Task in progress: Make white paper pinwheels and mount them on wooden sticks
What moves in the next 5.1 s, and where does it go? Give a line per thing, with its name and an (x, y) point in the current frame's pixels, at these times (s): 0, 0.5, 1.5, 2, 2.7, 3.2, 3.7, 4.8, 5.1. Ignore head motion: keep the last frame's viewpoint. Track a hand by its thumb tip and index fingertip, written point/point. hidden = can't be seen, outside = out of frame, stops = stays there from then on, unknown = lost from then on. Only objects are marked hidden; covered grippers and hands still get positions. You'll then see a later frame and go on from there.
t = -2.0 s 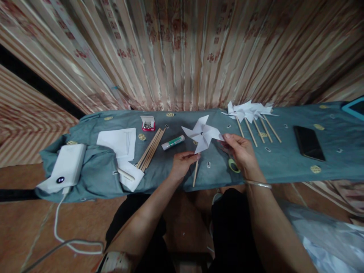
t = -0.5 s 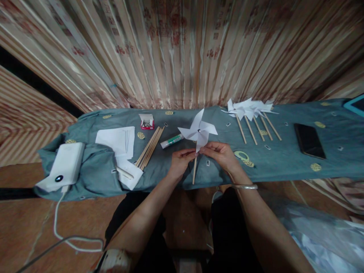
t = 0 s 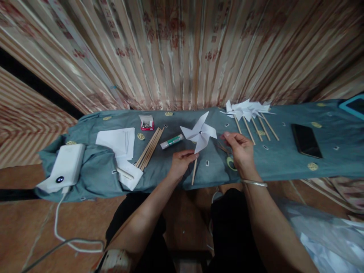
white paper pinwheel on a wooden stick: (200, 137) (210, 143) (218, 131) (210, 128) (214, 123) (223, 131) (226, 133) (235, 140) (233, 139)
left hand: (202, 154)/(198, 152) (217, 163)/(210, 160) (219, 150)/(216, 147) (210, 147)/(208, 144) (215, 146)/(211, 142) (219, 154)/(216, 150) (220, 155)/(217, 153) (225, 162)/(221, 159) (223, 160)/(220, 157)
right hand: (224, 132)/(224, 138) (230, 133)/(227, 138) (238, 130)/(235, 131) (223, 138)/(220, 141) (205, 160)/(207, 163) (242, 134)/(235, 135) (238, 137)/(235, 138) (256, 132)/(247, 136) (251, 134)/(244, 136)

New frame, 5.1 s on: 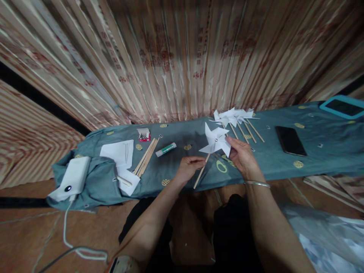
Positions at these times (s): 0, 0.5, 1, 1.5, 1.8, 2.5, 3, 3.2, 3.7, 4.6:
white paper pinwheel on a wooden stick: (215, 144) (210, 141) (206, 140) (215, 145) (212, 143) (207, 140) (206, 139) (206, 139) (196, 133) (190, 128)
left hand: (208, 163)/(207, 161) (207, 161)/(205, 158) (204, 158)/(203, 156) (208, 164)/(207, 161) (206, 162)/(205, 159) (204, 159)/(203, 157) (204, 158)/(203, 156) (204, 158)/(203, 156) (198, 152)/(196, 150) (193, 148)/(192, 146)
right hand: (227, 138)/(225, 140) (218, 141)/(219, 143) (215, 143)/(212, 149) (230, 136)/(229, 139) (226, 138)/(228, 144) (218, 141)/(219, 146) (212, 143)/(213, 147) (211, 143)/(211, 147) (197, 156)/(200, 160) (195, 158)/(199, 162)

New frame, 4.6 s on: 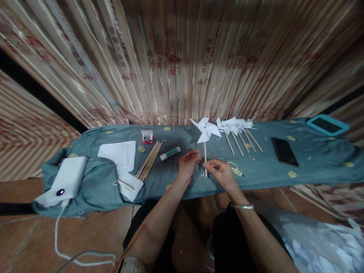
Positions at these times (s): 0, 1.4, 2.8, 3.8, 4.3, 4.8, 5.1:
white paper pinwheel on a wooden stick: (205, 134) (221, 129) stops
white paper square: (113, 153) (113, 153) (113, 153) (113, 157) (118, 156) (173, 156) (186, 167)
left hand: (202, 154)/(200, 151) (194, 154)/(195, 152) (133, 178)/(138, 194) (118, 165)/(123, 165) (117, 162)/(119, 164) (175, 168)/(177, 167) (191, 177)/(192, 177)
right hand: (203, 164)/(205, 168) (223, 147)/(229, 148) (186, 168)/(185, 160) (186, 168)/(186, 162) (186, 168)/(186, 161) (190, 165)/(187, 157) (197, 166)/(194, 155)

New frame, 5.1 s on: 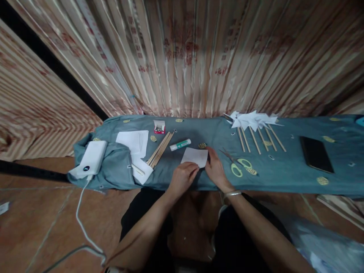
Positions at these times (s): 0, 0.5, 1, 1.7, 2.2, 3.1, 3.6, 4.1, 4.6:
white paper square: (195, 159) (202, 161) (200, 162) (198, 165) (197, 163) (195, 163) (196, 163) (199, 163) (199, 165)
left hand: (198, 169)/(200, 168) (207, 172)/(207, 169) (202, 172)/(202, 163) (195, 178)/(200, 173) (196, 180)/(200, 169) (203, 190)/(202, 172) (202, 189)/(201, 171) (198, 187)/(201, 171) (184, 194)/(190, 180)
right hand: (206, 159)/(204, 148) (213, 171)/(210, 171) (207, 160)/(204, 161) (204, 162)/(203, 164) (202, 158)/(200, 160) (200, 157)/(200, 159) (200, 156)/(200, 159) (203, 164)/(208, 152) (215, 162)/(214, 154)

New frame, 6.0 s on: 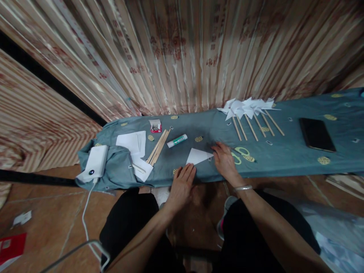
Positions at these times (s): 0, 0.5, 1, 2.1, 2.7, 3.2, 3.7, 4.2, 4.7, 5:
white paper square: (197, 156) (196, 157) (201, 151) (206, 162) (202, 161) (201, 162) (202, 161) stops
left hand: (195, 184)/(197, 169) (194, 184)/(197, 170) (200, 174)/(198, 156) (200, 168)/(202, 169) (198, 170)/(200, 171) (195, 167)/(196, 171) (201, 176)/(205, 164) (204, 180)/(205, 166) stops
right hand: (215, 152)/(210, 147) (205, 155)/(203, 152) (210, 151)/(209, 152) (220, 169)/(211, 161) (212, 165)/(210, 165) (207, 158)/(208, 161) (207, 157)/(209, 160) (207, 157)/(209, 160) (205, 158)/(207, 158) (206, 163)/(208, 155)

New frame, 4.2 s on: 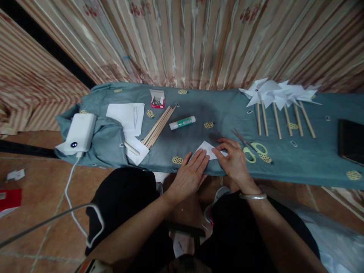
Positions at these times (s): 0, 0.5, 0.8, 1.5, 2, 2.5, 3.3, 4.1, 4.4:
white paper square: (206, 151) (207, 151) (209, 150) (208, 153) (206, 153) (204, 149) (199, 142) (189, 115) (195, 119)
green-handled scissors: (250, 147) (250, 147) (250, 147) (250, 147) (250, 147) (250, 147) (247, 146) (218, 158) (215, 157)
left hand: (206, 174)/(210, 158) (205, 175)/(208, 157) (204, 174)/(208, 157) (185, 179)/(191, 163) (186, 180)/(191, 162) (199, 154)/(200, 153) (193, 144)/(189, 146) (183, 119)/(182, 123) (189, 122)/(187, 127)
right hand: (214, 148)/(215, 151) (212, 149)/(214, 149) (212, 155)/(216, 145) (233, 156)/(225, 150) (221, 153)/(218, 150) (222, 155)/(220, 154) (246, 152)/(249, 145) (215, 164)/(205, 156) (214, 166)/(203, 157)

